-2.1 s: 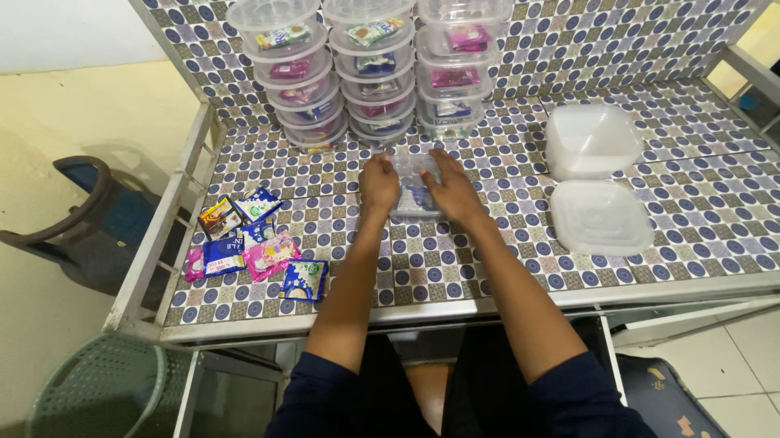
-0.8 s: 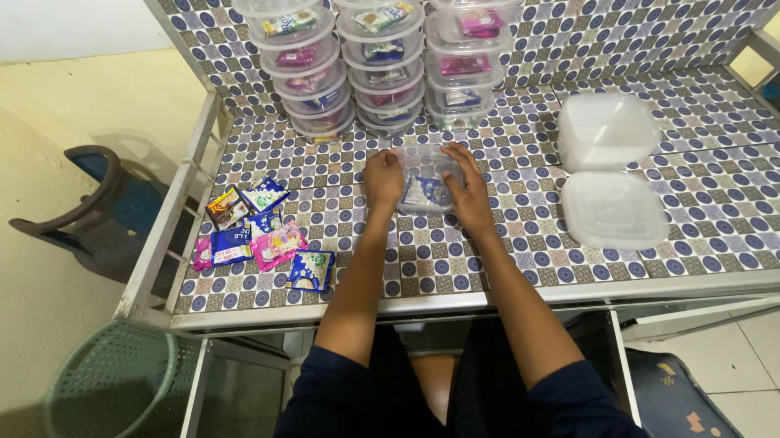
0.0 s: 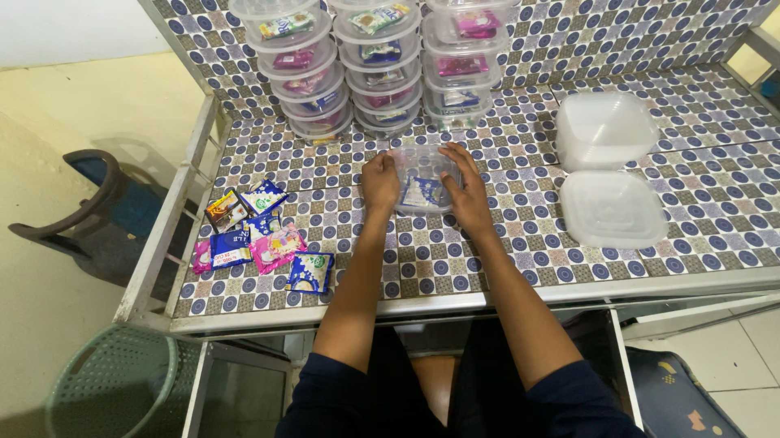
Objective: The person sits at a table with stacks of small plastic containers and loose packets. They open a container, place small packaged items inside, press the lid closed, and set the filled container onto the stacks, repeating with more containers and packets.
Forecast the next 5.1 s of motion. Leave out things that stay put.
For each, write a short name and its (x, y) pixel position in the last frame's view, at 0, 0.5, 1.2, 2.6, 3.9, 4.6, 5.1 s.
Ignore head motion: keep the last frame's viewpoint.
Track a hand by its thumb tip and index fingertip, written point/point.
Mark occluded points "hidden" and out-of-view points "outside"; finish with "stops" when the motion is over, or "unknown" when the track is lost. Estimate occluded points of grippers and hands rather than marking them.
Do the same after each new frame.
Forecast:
clear lidded plastic container with blue packet: (422, 181) (415, 181) (429, 165) (536, 104) (527, 84) stops
left hand: (389, 147)/(401, 151) (378, 146)/(389, 149) (382, 159)/(393, 155) (506, 147)/(506, 113) (503, 158)/(500, 139) (504, 155)/(505, 137) (508, 150)/(512, 138)
right hand: (442, 176)/(438, 151) (412, 200)/(431, 148) (425, 195)/(457, 144) (522, 118)/(561, 90) (505, 126)/(520, 104) (509, 126)/(531, 107) (516, 103)/(545, 77)

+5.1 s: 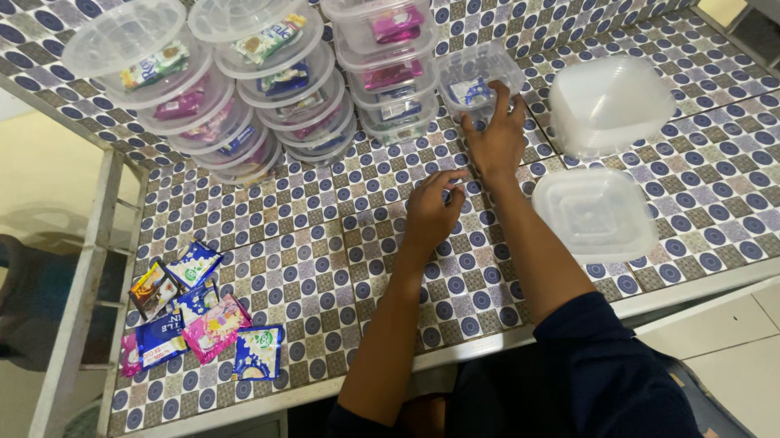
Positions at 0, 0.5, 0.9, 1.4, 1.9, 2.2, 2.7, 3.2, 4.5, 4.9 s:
clear square plastic container: (611, 101) (611, 101) (611, 101) (611, 101) (622, 110) (623, 106) (648, 82) (473, 168) (360, 230) (353, 234)
left hand: (462, 189)/(465, 172) (464, 189)/(468, 174) (463, 192)/(464, 177) (537, 198)/(548, 169) (620, 152)/(577, 115) (622, 139)/(581, 106) (628, 121)/(592, 83) (448, 210)/(413, 174) (351, 282)/(314, 248) (334, 289)/(301, 254)
right hand: (464, 118)/(494, 80) (465, 126)/(496, 86) (468, 151)/(503, 114) (666, 135)/(706, 115) (666, 134)/(701, 109) (663, 129)/(703, 104) (683, 117)/(737, 85) (491, 215)/(539, 187) (383, 266)/(415, 220) (407, 241)/(405, 221)

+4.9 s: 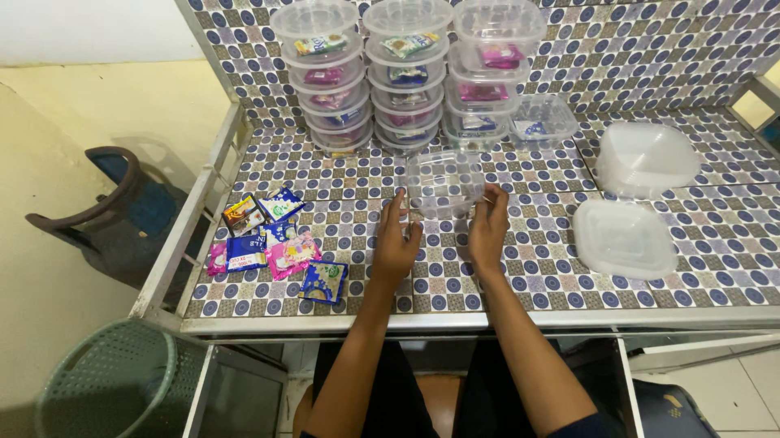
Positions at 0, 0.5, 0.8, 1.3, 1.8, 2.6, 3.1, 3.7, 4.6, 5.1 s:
blue and white sachet: (324, 281) (324, 281) (324, 281) (324, 281) (324, 281) (354, 227) (376, 187) (477, 150) (469, 172) (463, 186)
left hand: (418, 224)/(401, 189) (404, 215)/(393, 188) (396, 196)/(393, 178) (403, 201)/(401, 179) (385, 212)/(385, 185) (359, 240)/(344, 216) (393, 178)/(383, 163) (495, 145)/(480, 136) (455, 226)/(412, 168) (450, 217)/(410, 168)
right hand: (485, 199)/(486, 185) (503, 178)/(490, 187) (496, 166)/(498, 173) (491, 176)/(499, 180) (492, 177)/(500, 181) (493, 178)/(501, 182) (492, 176)/(500, 181) (482, 178)/(500, 160) (489, 173)/(490, 170) (482, 174)/(485, 171)

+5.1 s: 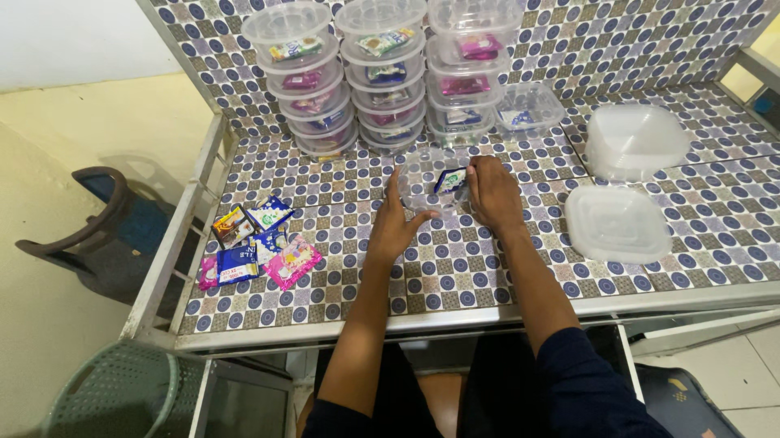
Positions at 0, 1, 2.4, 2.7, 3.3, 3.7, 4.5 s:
clear square plastic lid: (617, 223) (617, 223) (625, 217) (623, 217) (608, 206) (530, 170) (463, 158)
left hand: (438, 215)/(393, 167) (430, 209)/(391, 166) (438, 209)/(409, 176) (433, 207)/(413, 179) (442, 206)/(415, 180) (434, 202)/(412, 176) (437, 211)/(411, 170)
right hand: (469, 168)/(472, 165) (463, 173)/(472, 168) (567, 204)/(608, 174) (565, 201)/(608, 174) (554, 193)/(598, 164) (488, 179)/(522, 146) (511, 132)/(461, 115)

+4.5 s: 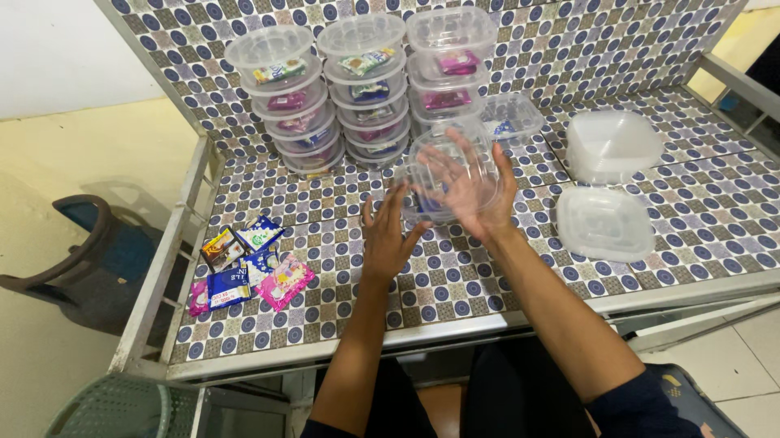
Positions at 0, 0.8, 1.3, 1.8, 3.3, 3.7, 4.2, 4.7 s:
clear square plastic lid: (453, 172) (436, 175) (433, 183) (431, 188) stops
right hand: (498, 144)/(448, 130) (457, 178)/(477, 146) (443, 196)/(475, 161) (442, 197)/(467, 166) (439, 203)/(465, 166) stops

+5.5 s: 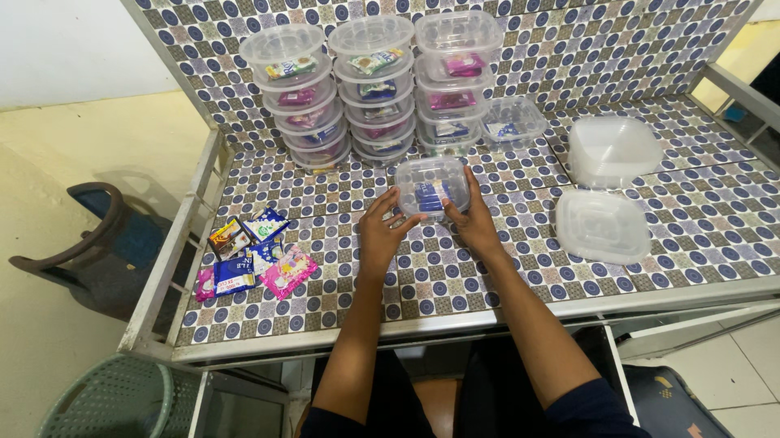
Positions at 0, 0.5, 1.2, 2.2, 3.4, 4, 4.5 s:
left hand: (424, 218)/(400, 188) (417, 211)/(402, 188) (417, 211)/(403, 189) (410, 206)/(403, 205) (407, 207)/(403, 202) (394, 201)/(389, 192) (396, 203)/(392, 192)
right hand: (441, 200)/(466, 165) (445, 201)/(468, 166) (465, 192)/(474, 166) (460, 196)/(462, 215) (458, 198)/(461, 220) stops

